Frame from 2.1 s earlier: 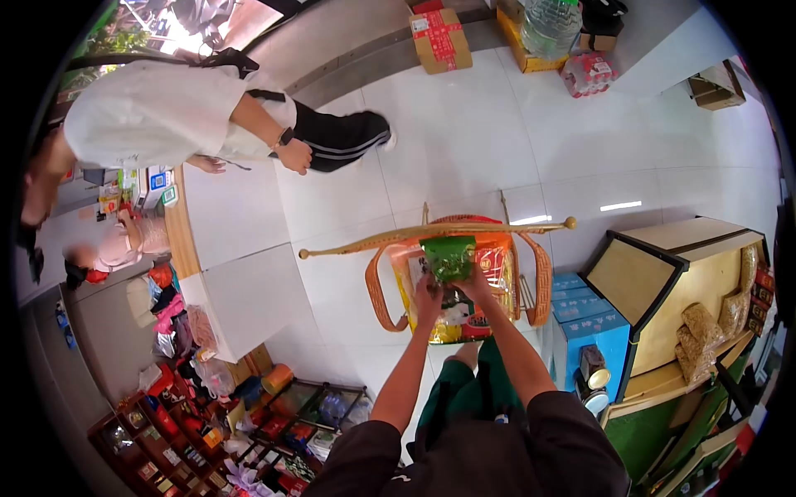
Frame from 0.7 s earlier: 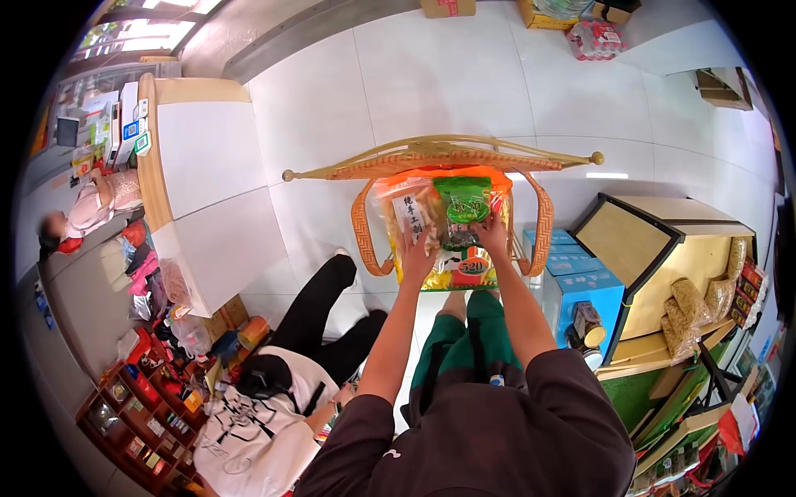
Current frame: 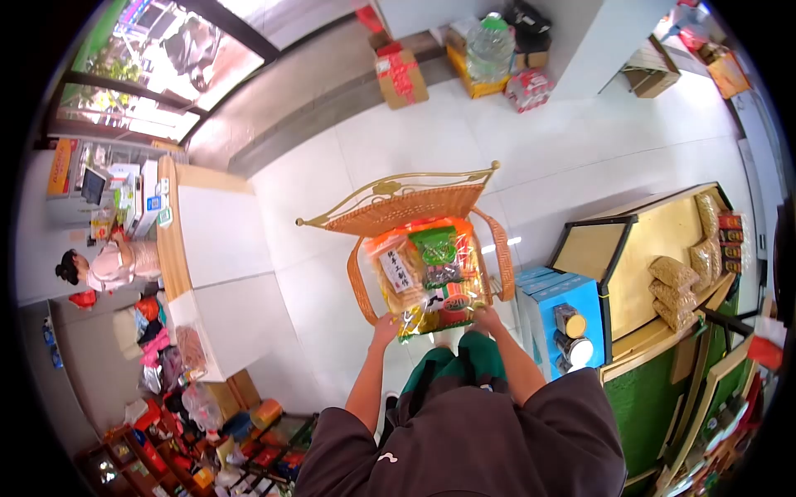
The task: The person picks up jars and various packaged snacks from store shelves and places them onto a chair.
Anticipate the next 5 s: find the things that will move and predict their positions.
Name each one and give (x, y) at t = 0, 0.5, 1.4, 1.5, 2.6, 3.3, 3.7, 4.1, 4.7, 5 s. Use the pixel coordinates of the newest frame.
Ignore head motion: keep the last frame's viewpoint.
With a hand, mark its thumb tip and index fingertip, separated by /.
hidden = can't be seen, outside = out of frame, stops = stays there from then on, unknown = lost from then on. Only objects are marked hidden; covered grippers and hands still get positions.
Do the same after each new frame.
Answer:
left hand: (399, 319)/(397, 314) (412, 358)/(410, 352) (539, 429)/(534, 426) (558, 456)/(557, 451) (584, 489)/(582, 486) outside outside outside outside outside
right hand: (469, 311)/(472, 306) (509, 410)/(508, 407) (483, 482)/(480, 478) (482, 487)/(479, 482) outside outside outside outside outside outside

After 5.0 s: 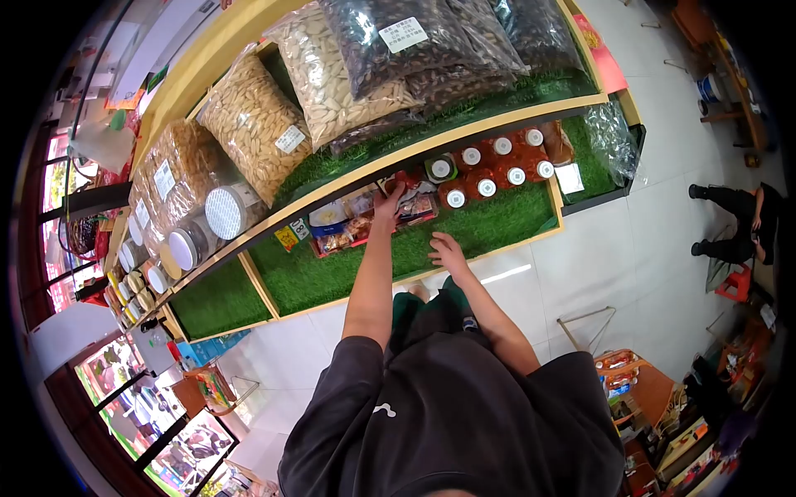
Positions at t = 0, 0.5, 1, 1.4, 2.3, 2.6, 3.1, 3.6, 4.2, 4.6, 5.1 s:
yellow snack bag with red fruit picture: (404, 186) (395, 212) (353, 303) (307, 349) (273, 424) (247, 418) (216, 399) (215, 412) (207, 418) (206, 418) (203, 413)
left hand: (403, 184)/(393, 183) (385, 229)/(379, 219) (346, 334)/(355, 329) (312, 368)/(311, 348) (272, 427)/(275, 423) (247, 420)/(251, 417) (217, 404)/(218, 400) (214, 414)/(217, 412) (206, 420)/(208, 418) stops
right hand: (432, 241)/(432, 232) (430, 227)/(414, 227) (358, 295)/(358, 289) (308, 355)/(302, 343) (268, 421)/(268, 420) (242, 417)/(242, 416) (212, 400)/(211, 396) (210, 412)/(209, 409) (203, 417)/(203, 415) (202, 419)/(202, 415) (200, 412)/(200, 409)

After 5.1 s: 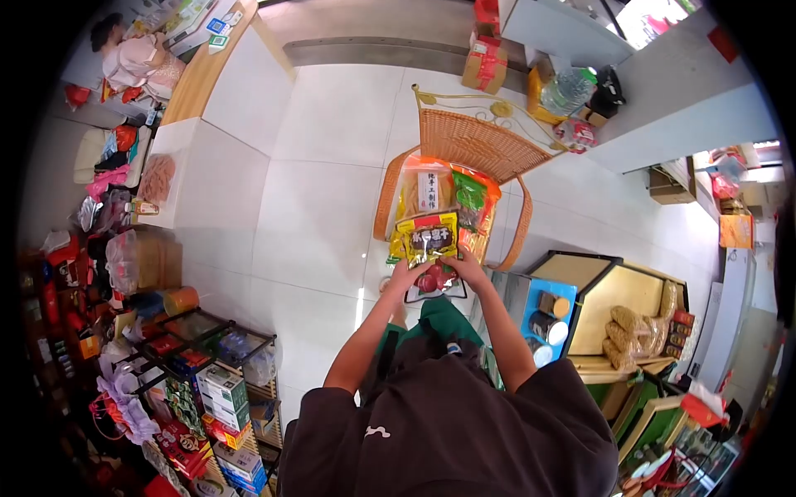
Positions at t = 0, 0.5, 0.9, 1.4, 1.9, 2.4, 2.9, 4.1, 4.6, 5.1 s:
yellow snack bag with red fruit picture: (432, 251) (433, 196) (432, 193) (432, 194) (432, 194) hidden hidden hidden hidden hidden
left hand: (429, 264)/(427, 257) (424, 206)/(421, 200) (422, 205)/(413, 190) (409, 232)/(396, 219) (353, 372)/(347, 368) (403, 447)/(403, 443) (446, 443)/(447, 436) outside outside outside
right hand: (443, 258)/(445, 247) (439, 201)/(444, 197) (439, 199)/(445, 192) (446, 203)/(452, 190) (428, 268)/(429, 270) (311, 401)/(310, 396) (333, 450)/(332, 444) outside outside outside

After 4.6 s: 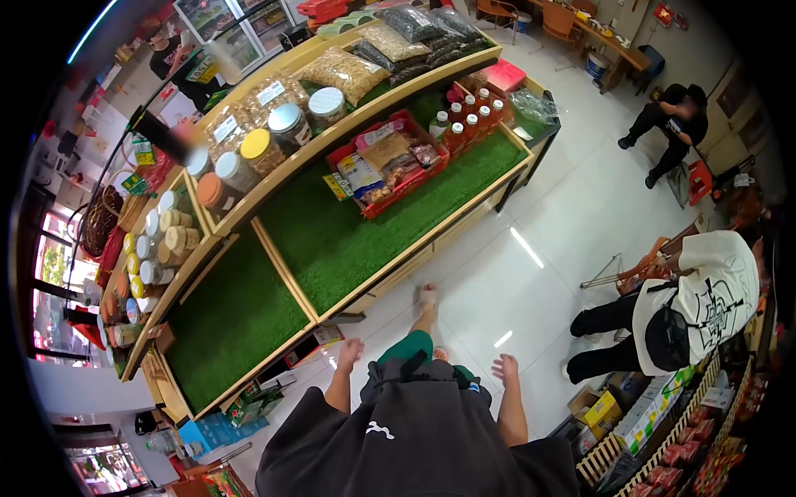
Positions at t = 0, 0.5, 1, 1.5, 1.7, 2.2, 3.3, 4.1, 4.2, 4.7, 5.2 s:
white and blue milk tablet pouch: (359, 175) (359, 175) (359, 175) (365, 182) (365, 182) (365, 180) (364, 164) (431, 166) (437, 166) (434, 169) (384, 214)
left hand: (358, 340)/(359, 339) (351, 189)/(356, 193) (362, 181)/(367, 186) (365, 188)/(365, 193) (365, 188)/(364, 193) (367, 188)/(360, 193) (357, 158)/(345, 159) (434, 180)/(430, 184) (439, 178)/(435, 183) (439, 180)/(430, 184) (397, 225)/(390, 229)
right hand: (502, 353)/(502, 352) (507, 279)/(507, 284) (463, 193)/(458, 199) (479, 186)/(475, 194) (471, 189)/(468, 196) (450, 188)/(448, 193) (450, 190)/(446, 194) (445, 173)/(442, 174) (449, 173)/(446, 174) (447, 174)/(444, 175) (402, 215)/(398, 215)

